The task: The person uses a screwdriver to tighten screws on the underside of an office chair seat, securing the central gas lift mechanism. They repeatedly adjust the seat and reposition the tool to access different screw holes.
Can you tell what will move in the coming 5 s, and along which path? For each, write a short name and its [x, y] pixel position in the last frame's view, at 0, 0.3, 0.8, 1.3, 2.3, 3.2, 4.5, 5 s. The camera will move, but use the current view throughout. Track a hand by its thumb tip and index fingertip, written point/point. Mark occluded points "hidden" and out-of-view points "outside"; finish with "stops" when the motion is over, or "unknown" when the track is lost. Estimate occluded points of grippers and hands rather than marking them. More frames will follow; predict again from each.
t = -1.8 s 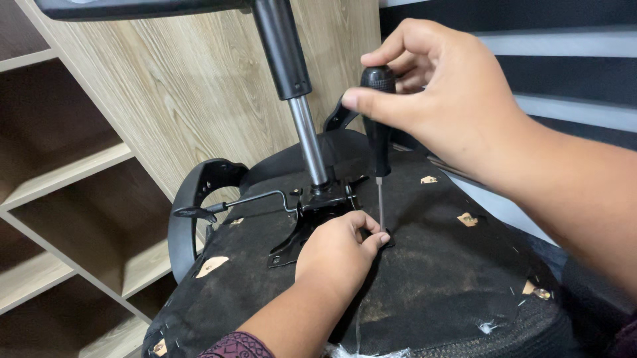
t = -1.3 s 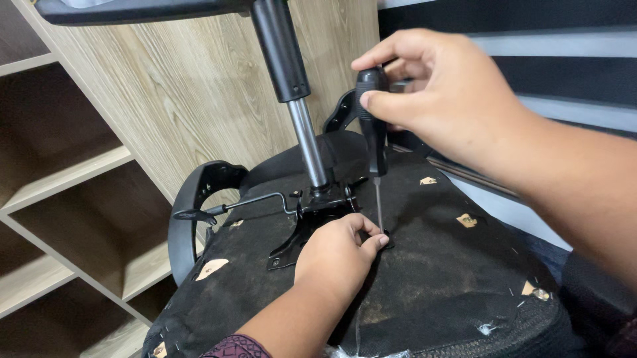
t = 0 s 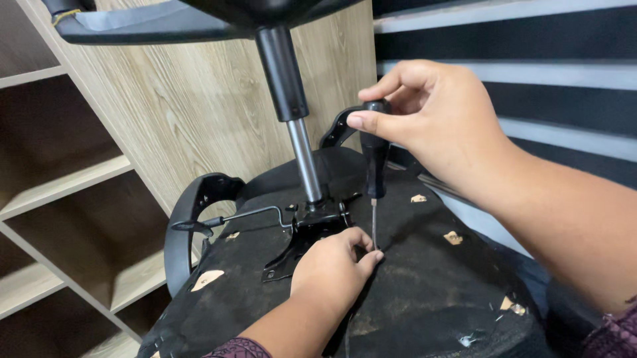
black-handled screwdriver: [375, 171] [378, 170] [376, 173] [376, 174] [374, 169] [383, 174] [421, 155] [424, 143]
left hand: [381, 258]/[367, 257] [380, 256]/[366, 257] [381, 256]/[370, 258] [382, 253]/[371, 253] [378, 258]/[363, 258] [378, 254]/[358, 266] [319, 169]/[300, 171] [309, 172]/[294, 179]
right hand: [356, 126]/[366, 103] [373, 116]/[374, 100] [366, 123]/[373, 103] [357, 129]/[366, 105] [375, 114]/[368, 95] [382, 151]/[392, 102] [414, 129]/[430, 137] [419, 118]/[434, 126]

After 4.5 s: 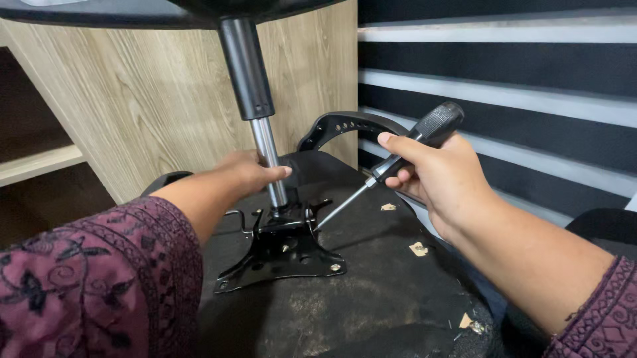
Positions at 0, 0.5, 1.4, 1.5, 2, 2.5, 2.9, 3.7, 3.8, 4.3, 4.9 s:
black-handled screwdriver: [391, 166] [396, 153] [412, 132] [410, 128] [401, 143] [393, 150] [400, 150] [394, 158] [387, 162] [356, 168] [367, 155]
left hand: [290, 173]/[270, 173] [279, 176]/[263, 182] [363, 240]/[341, 240] [371, 258]/[353, 259] [352, 272]/[346, 269] [358, 271]/[353, 268] [351, 264]/[329, 259] [340, 275]/[340, 269] [348, 272]/[337, 266] [337, 260]/[324, 262] [328, 261]/[317, 256]
right hand: [386, 139]/[401, 149] [392, 127]/[407, 137] [395, 74]/[405, 91] [392, 69]/[405, 91] [379, 88]/[392, 108] [375, 95]/[390, 116] [382, 97]/[398, 114] [374, 111]/[385, 123] [368, 121]/[376, 126] [345, 136]/[356, 121] [360, 119]/[369, 110]

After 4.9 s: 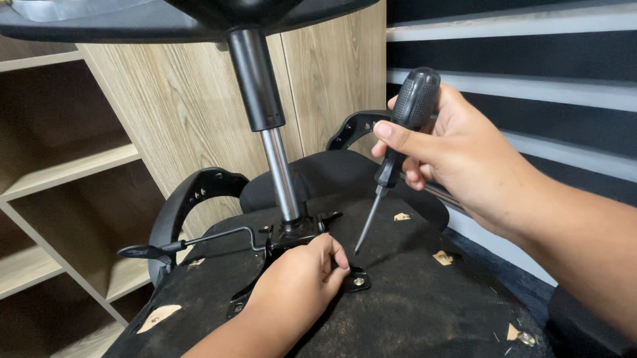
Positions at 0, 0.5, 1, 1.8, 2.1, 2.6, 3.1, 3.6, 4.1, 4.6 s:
black-handled screwdriver: [392, 164] [381, 180] [367, 180] [364, 178] [374, 180] [378, 186] [378, 186] [370, 188] [369, 181] [362, 182]
small metal screw: [358, 281] [360, 278] [361, 272] [360, 271] [360, 269] [359, 273] stops
left hand: [348, 273]/[337, 267] [361, 284]/[349, 278] [357, 278]/[352, 274] [361, 275]/[349, 272] [362, 276]/[350, 274] [365, 285]/[349, 278] [363, 283]/[350, 279] [360, 281]/[348, 278] [359, 284]/[355, 277] [362, 287]/[351, 276]
right hand: [385, 126]/[395, 114] [370, 149]/[374, 126] [358, 156]/[377, 71] [367, 156]/[366, 83] [372, 128]/[379, 99] [367, 123]/[386, 110] [377, 125]/[388, 108] [380, 138]/[376, 107] [381, 123]/[376, 89] [362, 153]/[366, 95]

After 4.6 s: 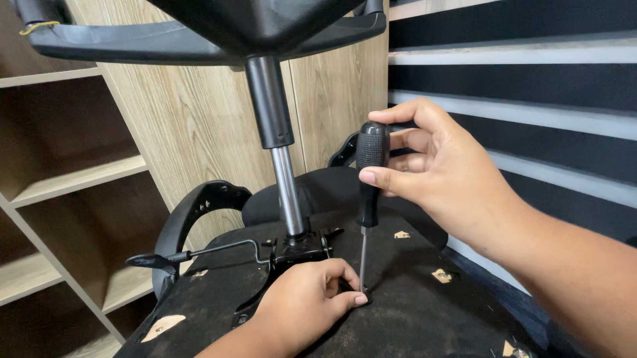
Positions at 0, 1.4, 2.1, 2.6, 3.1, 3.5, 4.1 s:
small metal screw: hidden hidden [331, 316] [319, 310] hidden hidden hidden
left hand: [365, 306]/[354, 294] [312, 285]/[320, 281] [327, 321]/[330, 308] [324, 291]/[326, 280] [364, 299]/[361, 290] [369, 298]/[354, 290] [369, 301]/[357, 289]
right hand: [369, 176]/[373, 124] [382, 170]/[391, 124] [383, 170]/[392, 124] [378, 172]/[391, 125] [370, 176]/[387, 132] [361, 185]/[352, 131] [384, 155]/[383, 132]

